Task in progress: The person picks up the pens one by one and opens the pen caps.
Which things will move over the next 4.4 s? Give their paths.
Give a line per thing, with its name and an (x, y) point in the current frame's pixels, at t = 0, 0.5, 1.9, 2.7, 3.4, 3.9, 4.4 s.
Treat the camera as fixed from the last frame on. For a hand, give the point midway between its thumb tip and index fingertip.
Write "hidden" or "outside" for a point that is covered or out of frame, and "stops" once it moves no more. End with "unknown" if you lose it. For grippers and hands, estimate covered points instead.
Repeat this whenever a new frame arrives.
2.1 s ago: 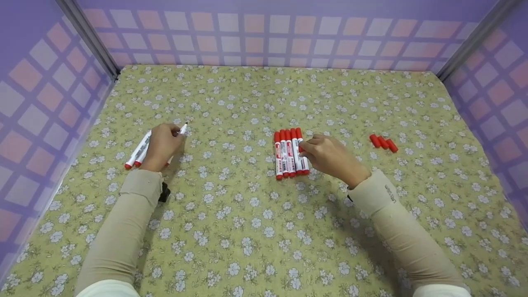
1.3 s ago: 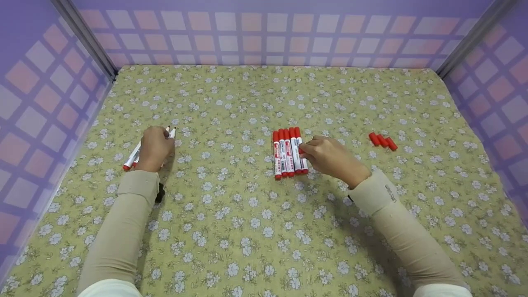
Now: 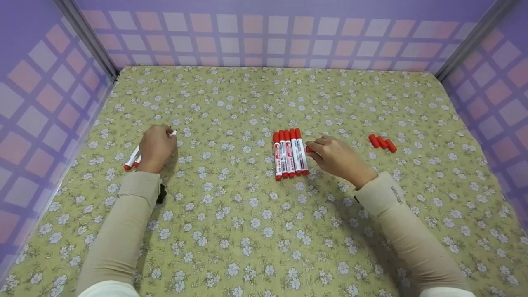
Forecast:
red marker cap: (314, 148) (323, 144) (379, 134) (399, 140) (398, 146) stops
left hand: (171, 131) (195, 130) (262, 145) (270, 146) (272, 146) stops
right hand: (304, 148) (318, 143) (373, 132) (392, 137) (394, 142) (396, 140) (398, 139)

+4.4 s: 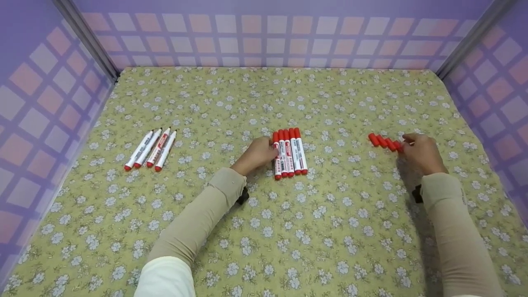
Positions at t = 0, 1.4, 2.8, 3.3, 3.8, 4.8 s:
white marker with red label: (277, 159) (272, 158) (270, 145) (277, 144) (280, 147) (281, 150)
red marker cap: (276, 137) (275, 136) (289, 134) (301, 142) (303, 145) (300, 148)
left hand: (274, 146) (272, 148) (281, 134) (289, 143) (292, 143) (290, 148)
right hand: (398, 137) (380, 131) (325, 132) (303, 139) (294, 143) (293, 149)

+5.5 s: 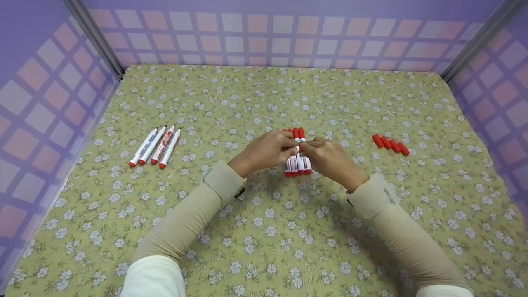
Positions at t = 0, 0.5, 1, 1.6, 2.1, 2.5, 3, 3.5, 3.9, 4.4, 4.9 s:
white marker with red label: (287, 149) (287, 149) (282, 147) (267, 142) (244, 139) (226, 138) (206, 142) (191, 144) (183, 145) (179, 146) (178, 148)
left hand: (297, 147) (297, 146) (292, 145) (274, 140) (253, 135) (234, 132) (213, 131) (196, 131) (186, 131) (181, 133) (175, 138)

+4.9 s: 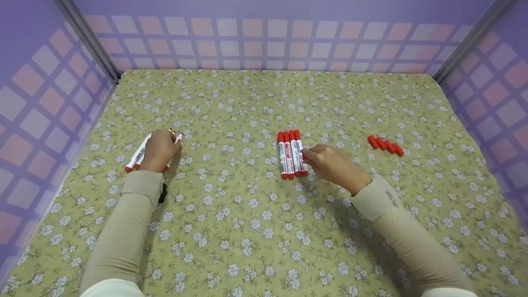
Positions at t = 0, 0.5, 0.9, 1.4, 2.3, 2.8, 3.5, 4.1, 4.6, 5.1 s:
red marker cap: (305, 156) (305, 156) (307, 154) (318, 145) (352, 132) (380, 128) (400, 138) (404, 147) (404, 148) hidden
left hand: (171, 142) (171, 142) (176, 133) (188, 127) (247, 145) (270, 163) (283, 177) (283, 179) (284, 178) (281, 167)
right hand: (299, 155) (300, 155) (300, 152) (313, 142) (346, 131) (375, 127) (396, 136) (399, 143) (399, 143) (396, 136)

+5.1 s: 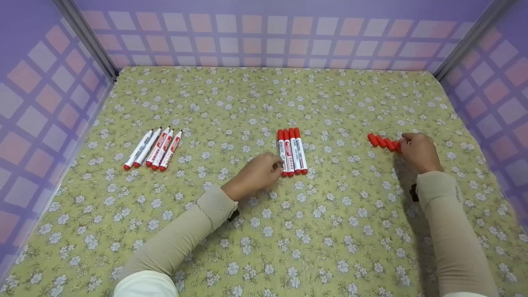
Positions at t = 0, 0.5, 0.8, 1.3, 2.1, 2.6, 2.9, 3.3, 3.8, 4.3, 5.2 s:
white marker with barcode label: (282, 157) (282, 157) (282, 157) (282, 157) (282, 157) (281, 157) (277, 155) (276, 154) (274, 151) (276, 147) (285, 143)
red marker cap: (280, 134) (280, 134) (280, 134) (280, 134) (280, 134) (280, 134) (281, 132) (281, 131) (280, 128) (289, 127) (308, 141)
left hand: (281, 165) (278, 149) (280, 149) (281, 144) (282, 144) (283, 146) (281, 147) (279, 146) (275, 142) (281, 135) (294, 142)
right hand: (396, 134) (384, 130) (374, 130) (360, 130) (354, 135) (350, 136) (349, 137) (347, 137) (341, 135) (327, 135) (305, 138)

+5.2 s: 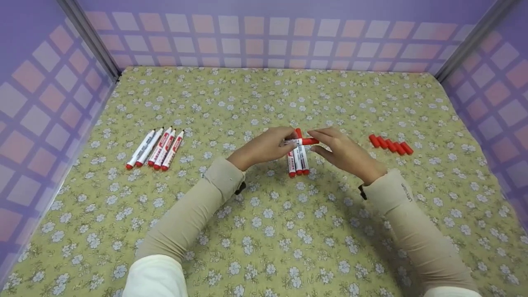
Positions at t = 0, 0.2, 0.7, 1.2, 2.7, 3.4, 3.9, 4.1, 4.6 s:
white marker with barcode label: (287, 144) (288, 145) (286, 149) (286, 151) (285, 151) (265, 143) (241, 135) (230, 133) (206, 133)
red marker cap: (310, 141) (310, 144) (305, 150) (304, 151) (302, 150) (306, 149) (306, 151) stops
left hand: (295, 142) (297, 143) (295, 148) (295, 150) (294, 149) (273, 142) (249, 131) (239, 127) (214, 124)
right hand: (307, 139) (302, 142) (297, 151) (296, 150) (296, 150) (302, 150) (301, 152) stops

